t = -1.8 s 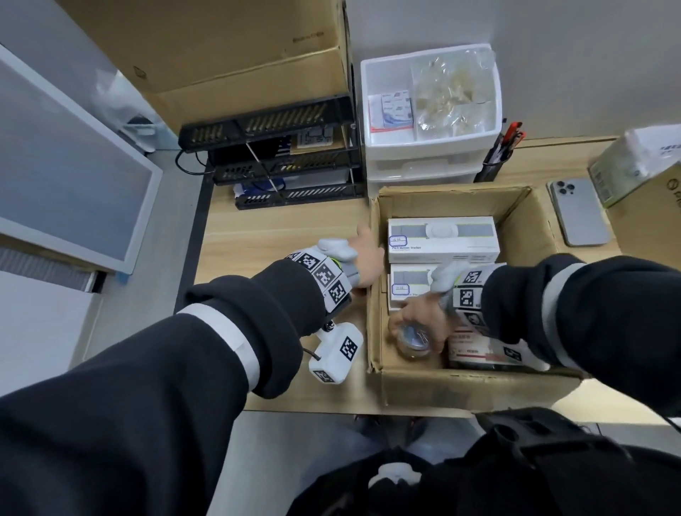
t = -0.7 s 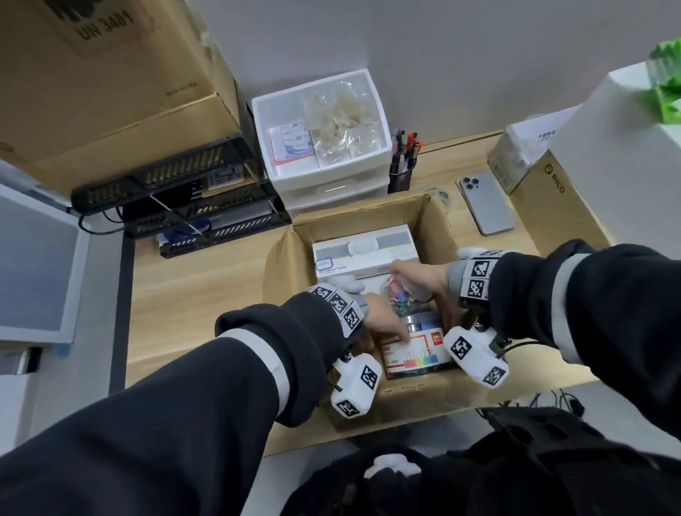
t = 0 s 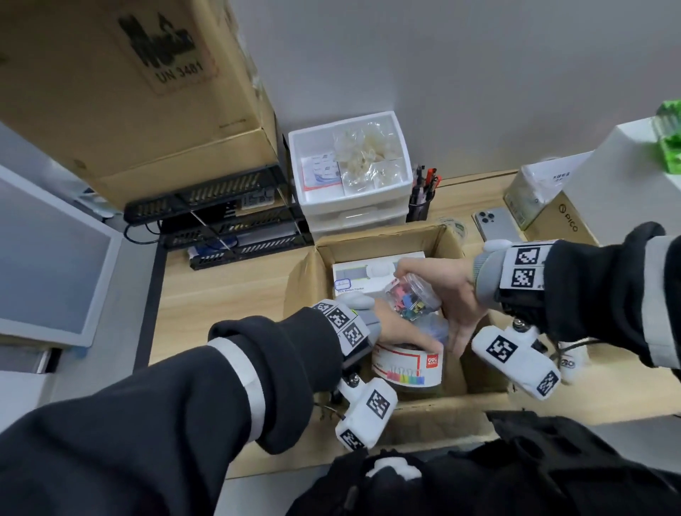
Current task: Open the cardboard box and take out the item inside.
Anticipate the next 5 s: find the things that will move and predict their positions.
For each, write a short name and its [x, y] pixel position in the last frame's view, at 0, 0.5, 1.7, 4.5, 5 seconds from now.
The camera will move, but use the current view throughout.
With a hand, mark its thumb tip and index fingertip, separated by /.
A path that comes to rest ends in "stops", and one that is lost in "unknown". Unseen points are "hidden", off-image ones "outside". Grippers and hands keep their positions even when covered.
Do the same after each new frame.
small clear jar of pins: [412, 296] [362, 250] [168, 296] [156, 269] [156, 269]
clear tub of coloured binder clips: [409, 354] [356, 283] [191, 306] [182, 283] [182, 283]
white product boxes: [375, 299] [375, 299] hidden [388, 322] [403, 318]
left hand: [435, 342]/[412, 324] [387, 281]/[343, 260] [209, 316]/[171, 305] [367, 324]/[361, 327] [385, 300]/[369, 301]
right hand: [400, 285]/[416, 317] [337, 247]/[360, 262] [144, 296]/[192, 296] [414, 311]/[419, 308] [422, 302]/[429, 311]

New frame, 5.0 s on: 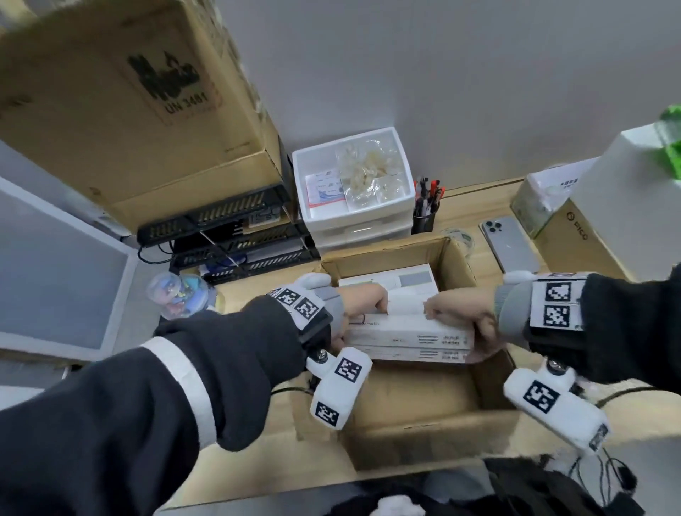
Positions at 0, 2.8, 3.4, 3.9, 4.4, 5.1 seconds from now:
white product boxes: [408, 333] [278, 276] [271, 274] stops
left hand: [388, 315]/[373, 316] [252, 285]/[230, 287] [373, 275]/[366, 285] [362, 278]/[363, 290] [370, 272]/[363, 294] [366, 273]/[357, 293]
right hand: [426, 316]/[433, 325] [256, 237]/[267, 238] [413, 255]/[410, 261] [420, 259]/[429, 274] [426, 258]/[435, 281] [418, 261]/[430, 284]

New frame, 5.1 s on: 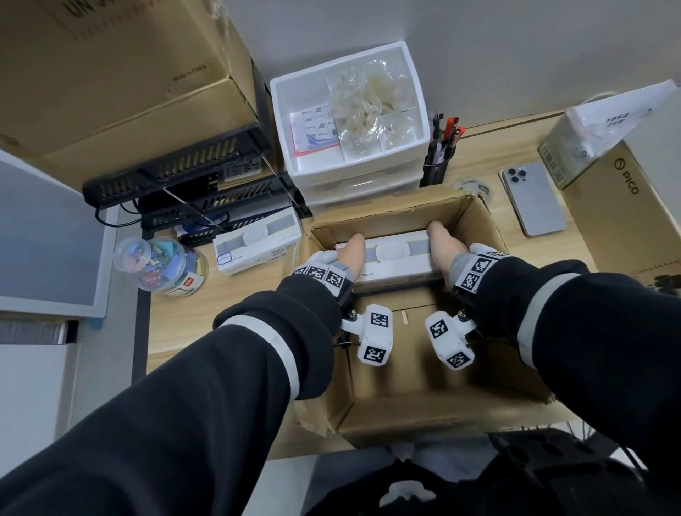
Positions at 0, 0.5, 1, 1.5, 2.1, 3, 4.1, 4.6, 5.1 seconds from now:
white product boxes: [257, 240] [257, 240] [257, 240] [257, 240] [257, 240] [257, 240] [236, 235] [223, 235] [225, 243]
stack of white and blue product boxes: [394, 259] [383, 232] [360, 177] [167, 235] [229, 285] [242, 266] [250, 277] stops

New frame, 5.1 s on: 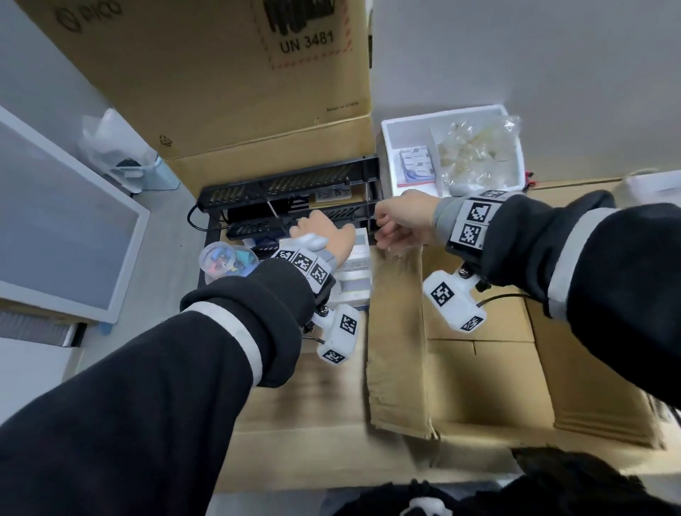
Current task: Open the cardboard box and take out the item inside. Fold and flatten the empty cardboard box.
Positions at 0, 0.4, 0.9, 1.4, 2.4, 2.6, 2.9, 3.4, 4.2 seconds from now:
brown SF cardboard box: [490, 340] [490, 340] [490, 340] [490, 340] [514, 352] [530, 343] [545, 333] [547, 336] [521, 333]
left hand: [346, 228]/[331, 236] [427, 254]/[414, 266] [429, 275]/[419, 273] [412, 272]/[409, 239] [445, 254]/[430, 265] [460, 242]/[440, 250] [474, 226]/[449, 235] [474, 210]/[451, 219] [438, 229]/[425, 215]
right hand: [375, 220]/[376, 228] [479, 221]/[476, 234] [523, 252]/[516, 264] [543, 255]/[535, 267] [477, 317]/[472, 332] [483, 311]/[473, 325] [491, 305]/[489, 313] [478, 389]/[479, 397] [525, 314]/[526, 315]

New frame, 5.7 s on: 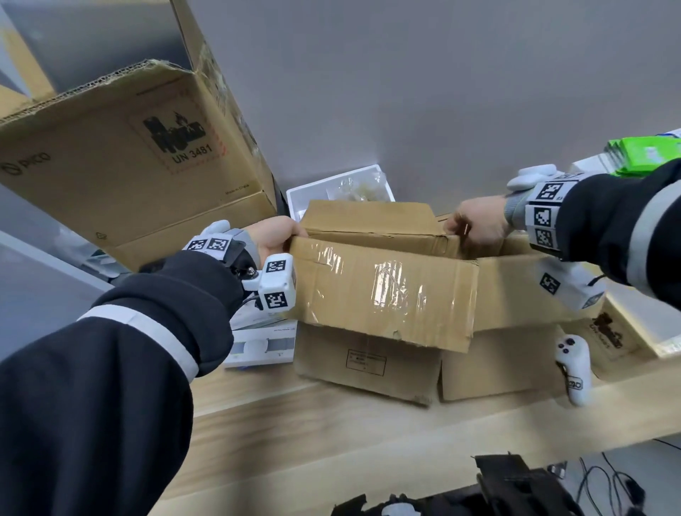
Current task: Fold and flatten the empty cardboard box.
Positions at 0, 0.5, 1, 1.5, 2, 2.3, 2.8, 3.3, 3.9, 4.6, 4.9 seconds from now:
brown SF cardboard box: [426, 303] [422, 297] [424, 300] [429, 299] [426, 288] [420, 292] [407, 293] [405, 299] [404, 310] [420, 307] [423, 303]
left hand: [302, 249]/[305, 250] [287, 253]/[320, 224] [315, 254]/[330, 223] [326, 247]/[326, 248] [315, 229]/[317, 229] [298, 221]/[302, 228] [285, 227]/[285, 230] [279, 223]/[279, 225] [272, 209]/[274, 229] [282, 204]/[285, 227] [282, 201]/[286, 224]
right hand: [473, 240]/[463, 250] [474, 237]/[466, 242] [480, 236]/[468, 245] [466, 239]/[496, 224] [461, 238]/[494, 245] [525, 224]/[547, 229] [512, 236]/[532, 245] [512, 240]/[536, 247] [515, 254]/[530, 264] [547, 270]/[559, 287] [554, 285]/[563, 292]

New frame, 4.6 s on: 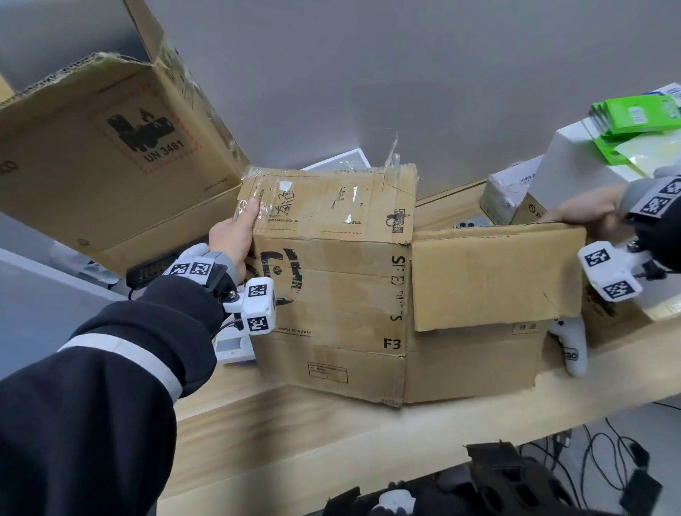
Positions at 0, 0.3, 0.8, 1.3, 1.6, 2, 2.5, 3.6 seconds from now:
brown SF cardboard box: [406, 289] [408, 285] [405, 303] [401, 287] [402, 282] [397, 277] [388, 283] [383, 275]
left hand: [259, 196]/[265, 219] [258, 193]/[266, 216] [259, 199]/[273, 223] [251, 196]/[264, 218] [248, 203]/[260, 222] [245, 212]/[255, 232] [229, 210]/[241, 241] [219, 210]/[230, 238]
right hand: [533, 243]/[545, 259] [539, 257]/[550, 263] [515, 270]/[535, 283] [525, 271]/[539, 288] [517, 223]/[527, 246] [530, 217]/[530, 211] [534, 259]/[531, 251] [559, 252]/[529, 203]

